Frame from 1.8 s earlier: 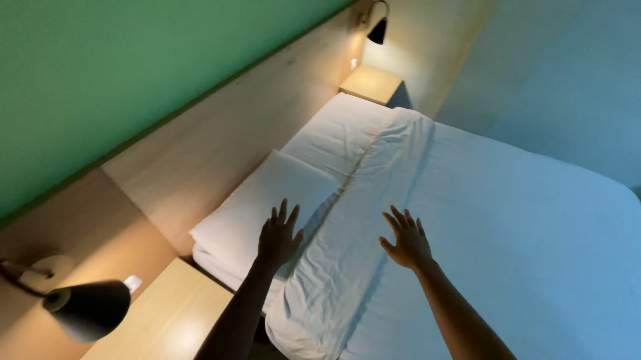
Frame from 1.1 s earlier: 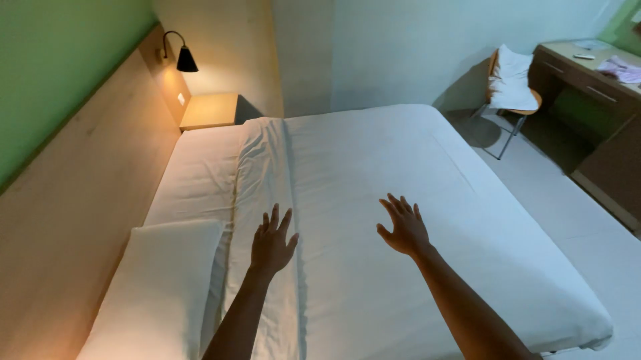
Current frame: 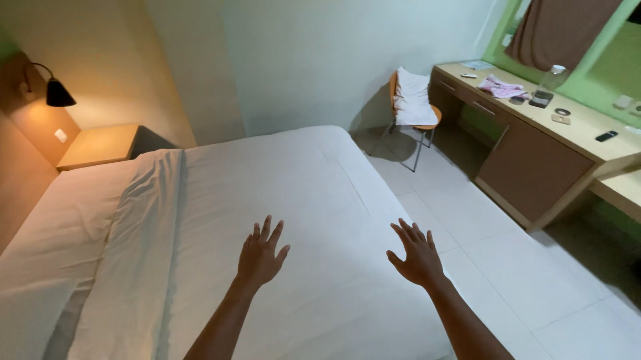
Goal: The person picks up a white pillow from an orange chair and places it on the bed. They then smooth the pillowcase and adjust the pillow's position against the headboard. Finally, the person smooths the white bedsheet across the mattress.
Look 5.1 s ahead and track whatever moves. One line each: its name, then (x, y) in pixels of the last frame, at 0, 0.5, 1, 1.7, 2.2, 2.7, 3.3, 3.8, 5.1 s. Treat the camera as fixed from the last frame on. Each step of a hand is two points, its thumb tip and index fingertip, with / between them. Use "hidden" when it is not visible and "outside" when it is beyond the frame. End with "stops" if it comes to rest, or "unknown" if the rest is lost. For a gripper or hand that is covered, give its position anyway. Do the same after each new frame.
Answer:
left hand: (288, 247)/(281, 221) (352, 223)/(343, 202) (392, 205)/(381, 186) (442, 191)/(428, 176) (451, 166)/(438, 153) (443, 131)/(432, 120) (456, 101)/(446, 92) (447, 86)/(437, 79) (412, 69)/(402, 65)
right hand: (388, 253)/(394, 225) (445, 235)/(447, 209) (469, 209)/(469, 186) (504, 187)/(499, 166) (504, 161)/(501, 143) (490, 127)/(487, 112) (488, 101)/(485, 88) (480, 86)/(477, 74) (429, 65)/(421, 58)

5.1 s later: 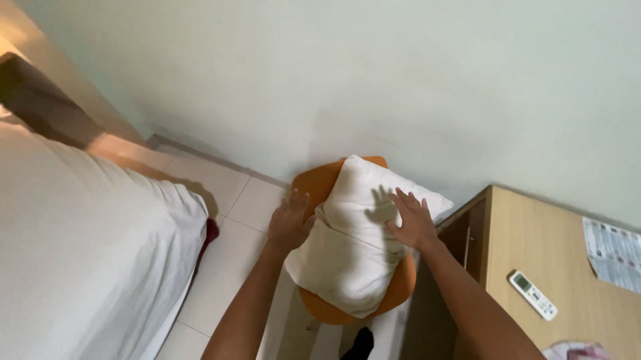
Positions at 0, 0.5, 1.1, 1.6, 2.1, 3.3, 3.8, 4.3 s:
white pillow: (356, 235) (356, 235) (356, 235) (362, 240) (362, 240) (324, 226) (280, 239) (265, 250)
left hand: (314, 218)/(305, 193) (338, 199)/(325, 181) (346, 200)/(334, 181) (347, 203)/(332, 182) (349, 203)/(352, 193) (313, 223)/(311, 197) (288, 221)/(286, 202) (269, 250)/(237, 221)
right hand: (387, 223)/(391, 194) (371, 189)/(370, 162) (352, 195)/(351, 169) (359, 190)/(355, 186) (370, 199)/(365, 188) (355, 198)/(337, 171) (301, 201)/(280, 179) (288, 222)/(263, 205)

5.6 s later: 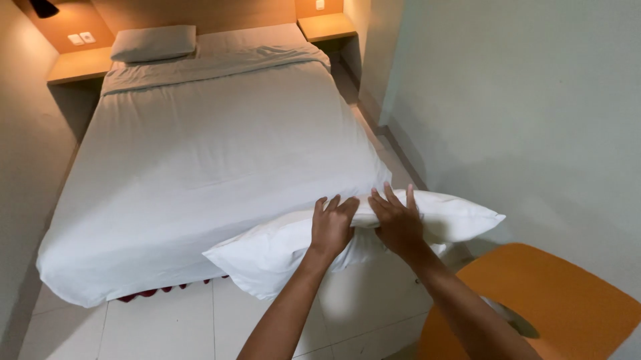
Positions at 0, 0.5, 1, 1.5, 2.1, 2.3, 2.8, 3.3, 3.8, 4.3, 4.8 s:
white pillow: (351, 238) (341, 215) (364, 178) (385, 128) (380, 89) (378, 69) (392, 48) (397, 34) (365, 10) outside outside
left hand: (348, 225)/(356, 202) (309, 210)/(319, 188) (334, 171)/(343, 151) (359, 130)/(367, 107) (356, 91)/(365, 72) (356, 75)/(365, 55) (370, 52)/(375, 33) (372, 39)/(376, 22) (344, 18)/(345, 4) outside outside
right hand: (381, 226)/(371, 199) (376, 203)/(363, 182) (400, 170)/(389, 147) (409, 136)/(409, 101) (411, 92)/(399, 68) (408, 77)/(398, 50) (415, 49)/(404, 27) (413, 34)/(401, 15) (380, 11)/outside outside outside

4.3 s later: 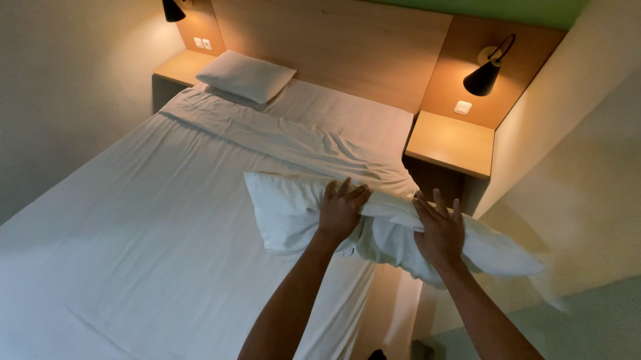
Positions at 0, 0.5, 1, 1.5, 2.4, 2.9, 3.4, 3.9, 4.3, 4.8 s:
white pillow: (383, 225) (387, 173) (385, 139) (378, 117) (366, 118) (380, 106) stops
left hand: (355, 206)/(369, 189) (366, 161)/(377, 144) (368, 124)/(375, 108) (362, 108)/(367, 93) (367, 100)/(364, 97) (364, 114)/(353, 107) (362, 116)/(349, 112) (360, 117)/(346, 116) (368, 123)/(353, 124) (368, 119)/(348, 126)
right hand: (419, 230)/(414, 199) (422, 167)/(415, 144) (414, 126)/(406, 107) (402, 108)/(394, 89) (391, 109)/(388, 99) (392, 105)/(388, 97) (399, 104)/(390, 94) (401, 100)/(391, 90) (394, 99)/(385, 92) (373, 114)/(359, 103)

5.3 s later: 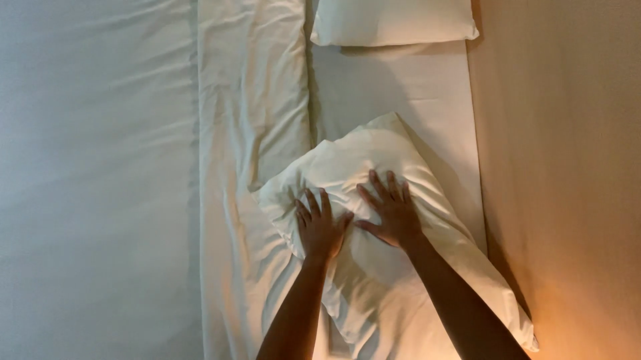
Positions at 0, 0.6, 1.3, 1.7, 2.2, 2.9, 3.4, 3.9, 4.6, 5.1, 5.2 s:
white pillow: (386, 240) (386, 243) (398, 226) (402, 217) (401, 214) (394, 192) (404, 175) stops
left hand: (352, 214)/(319, 189) (356, 194)/(351, 180) (387, 217)/(363, 187) (389, 220)/(367, 188) (387, 218)/(368, 189) (380, 193)/(358, 163) (399, 236)/(390, 210) (394, 232)/(378, 207) (393, 225)/(378, 200) (425, 277)/(411, 245) (422, 276)/(409, 244)
right hand: (356, 223)/(360, 185) (383, 196)/(379, 179) (399, 221)/(420, 183) (390, 223)/(414, 189) (391, 219)/(415, 191) (384, 193)/(406, 160) (401, 226)/(406, 199) (432, 225)/(449, 198) (430, 220)/(446, 194) (429, 243)/(442, 218) (427, 252)/(443, 226)

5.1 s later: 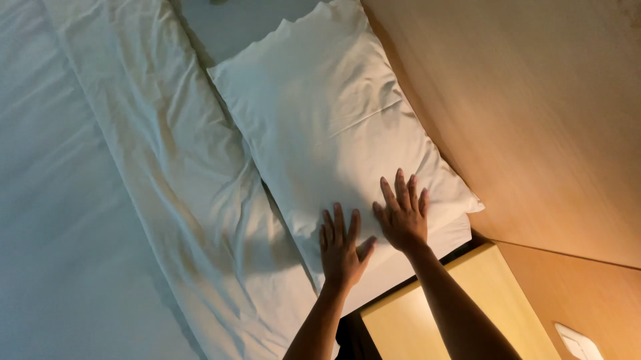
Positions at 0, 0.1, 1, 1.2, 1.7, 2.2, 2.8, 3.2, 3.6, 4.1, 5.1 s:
white pillow: (335, 135) (335, 135) (335, 135) (338, 164) (335, 171) (333, 183) (349, 196) (349, 173) stops
left hand: (375, 241)/(355, 212) (372, 240)/(354, 210) (347, 154)/(325, 119) (344, 151)/(328, 122) (335, 158)/(332, 137) (346, 153)/(344, 135) (351, 208)/(346, 180) (358, 223)/(351, 194) (362, 240)/(360, 211) (358, 249)/(353, 220) (318, 164)/(309, 144)
right hand: (376, 207)/(384, 178) (375, 215)/(387, 187) (352, 188)/(382, 156) (351, 184)/(380, 155) (361, 191)/(369, 167) (380, 196)/(379, 173) (360, 230)/(372, 200) (370, 227)/(383, 201) (419, 222)/(432, 204) (361, 224)/(369, 198) (347, 168)/(359, 141)

